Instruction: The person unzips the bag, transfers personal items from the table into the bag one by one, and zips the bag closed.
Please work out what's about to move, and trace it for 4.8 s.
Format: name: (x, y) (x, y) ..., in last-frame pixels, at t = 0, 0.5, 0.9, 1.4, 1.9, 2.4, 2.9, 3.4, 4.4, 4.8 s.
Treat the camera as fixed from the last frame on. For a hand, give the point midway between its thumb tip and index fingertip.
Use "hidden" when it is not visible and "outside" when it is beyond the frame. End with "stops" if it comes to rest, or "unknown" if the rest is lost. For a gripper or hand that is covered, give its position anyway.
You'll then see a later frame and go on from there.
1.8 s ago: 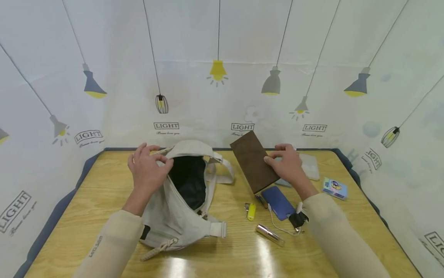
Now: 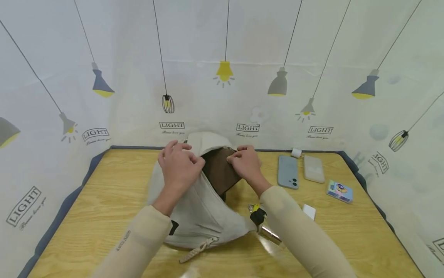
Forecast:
brown leather wallet: (219, 170) (215, 171) (212, 173) (207, 174) hidden hidden hidden hidden hidden hidden
right hand: (229, 158) (227, 169) (218, 171) (215, 181) (211, 179) (210, 181) (231, 172) (251, 170) (281, 172) (279, 173)

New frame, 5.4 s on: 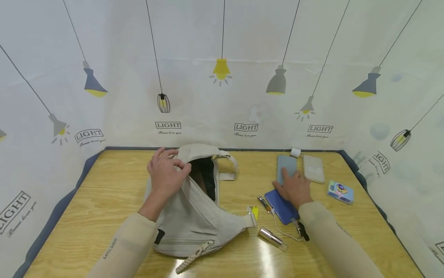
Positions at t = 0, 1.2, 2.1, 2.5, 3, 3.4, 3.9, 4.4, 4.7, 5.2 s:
light blue smartphone: (287, 171) (280, 170) (277, 168) (278, 163) (279, 162) (281, 162) (263, 169) (237, 175) (222, 181) (212, 188)
right hand: (276, 173) (272, 174) (274, 175) (279, 172) (283, 171) (283, 172) (272, 169) (249, 171) (236, 176) (223, 183)

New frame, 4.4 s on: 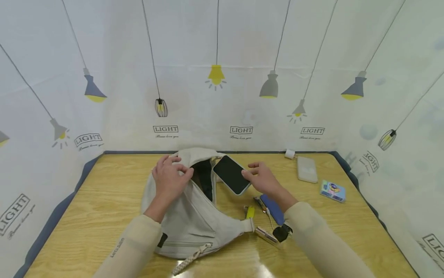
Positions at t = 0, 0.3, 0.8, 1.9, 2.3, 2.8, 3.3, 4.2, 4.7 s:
light blue smartphone: (232, 175) (218, 180) (209, 187) (200, 184) hidden hidden hidden hidden hidden
right hand: (244, 172) (232, 176) (220, 183) (207, 192) (203, 192) (207, 187) (237, 174) (292, 172) (302, 172)

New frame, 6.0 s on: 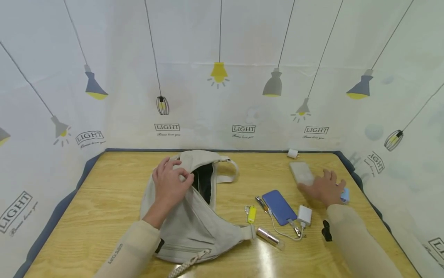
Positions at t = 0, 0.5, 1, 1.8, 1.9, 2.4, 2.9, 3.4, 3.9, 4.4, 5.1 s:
white power bank: (302, 175) (300, 174) (292, 171) (284, 174) (284, 174) (282, 176) (260, 175) (233, 176) (217, 183) (206, 183) (201, 185)
right hand: (303, 181) (301, 181) (296, 176) (288, 170) (288, 171) (284, 174) (264, 173) (241, 174) (223, 179) (212, 179) (205, 180)

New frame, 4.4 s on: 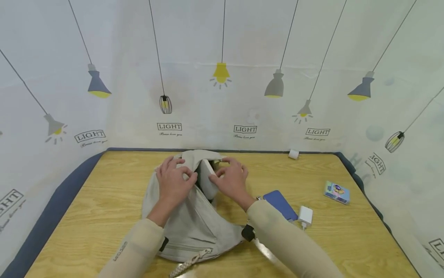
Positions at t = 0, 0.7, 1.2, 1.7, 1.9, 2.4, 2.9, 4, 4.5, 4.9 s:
white power bank: (207, 178) (202, 181) (201, 185) hidden hidden hidden hidden hidden hidden hidden
left hand: (196, 174) (196, 176) (196, 176) (195, 176) (195, 175) (194, 176) (191, 168) (194, 180) (210, 197) (221, 203)
right hand: (214, 176) (206, 178) (207, 188) (208, 194) (206, 194) (215, 191) (222, 213) (218, 217) (229, 223) (240, 216)

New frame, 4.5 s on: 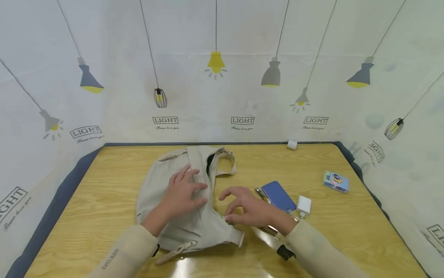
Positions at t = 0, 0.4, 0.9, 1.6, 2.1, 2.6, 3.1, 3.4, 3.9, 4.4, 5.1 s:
left hand: (208, 190) (219, 196) (227, 215) (223, 211) (222, 211) (210, 213) (203, 214) (202, 214) (203, 211) (205, 214) (201, 215)
right hand: (226, 215) (238, 208) (232, 205) (226, 203) (229, 204) (211, 207) (211, 207) (212, 206) (214, 200) (219, 205) (221, 189)

